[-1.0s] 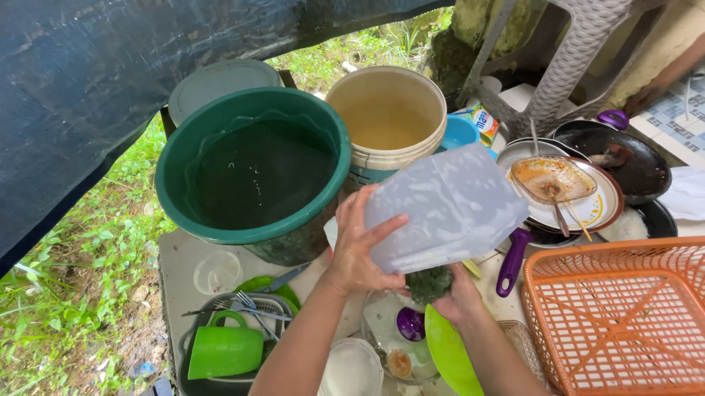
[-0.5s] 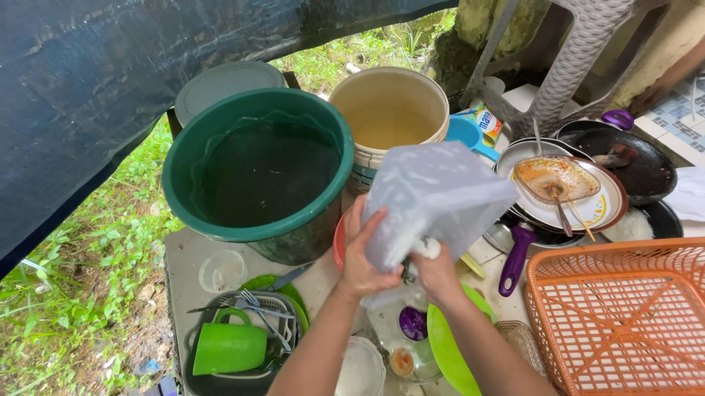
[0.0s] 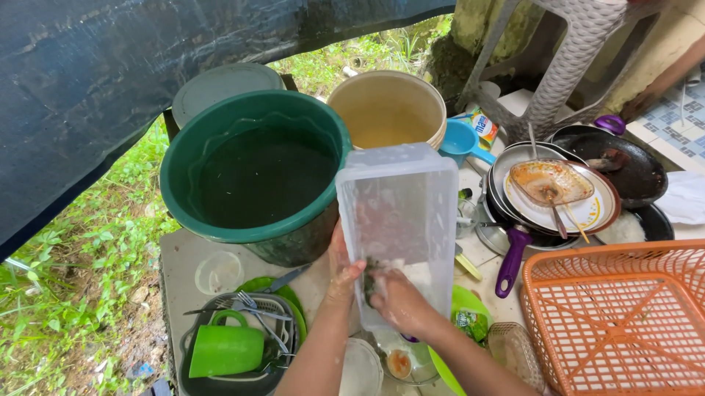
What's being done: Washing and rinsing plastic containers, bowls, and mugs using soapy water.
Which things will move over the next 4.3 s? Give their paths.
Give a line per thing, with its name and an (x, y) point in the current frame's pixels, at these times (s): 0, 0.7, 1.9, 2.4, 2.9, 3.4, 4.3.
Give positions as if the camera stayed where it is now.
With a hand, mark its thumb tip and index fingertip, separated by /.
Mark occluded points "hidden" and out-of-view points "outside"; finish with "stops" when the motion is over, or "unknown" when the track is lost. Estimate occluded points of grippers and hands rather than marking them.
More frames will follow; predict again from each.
translucent rectangular plastic container: (399, 233) (400, 248) (414, 233) (409, 237) (410, 232) (420, 234) (395, 258)
dark green soapy scouring sponge: (372, 280) (371, 269) (384, 269) (417, 273) (449, 278) (480, 282) (417, 320)
left hand: (364, 265)/(353, 211) (373, 265)/(364, 219) (373, 272)/(355, 210) (370, 263)/(346, 205) (387, 254)/(347, 201) (379, 236)/(413, 234) (374, 262)/(393, 249)
right hand: (379, 286)/(377, 266) (383, 273)/(373, 252) (385, 275)/(379, 259) (369, 290)/(369, 281) (371, 319)/(380, 306) (462, 282)/(454, 273) (385, 308)/(395, 319)

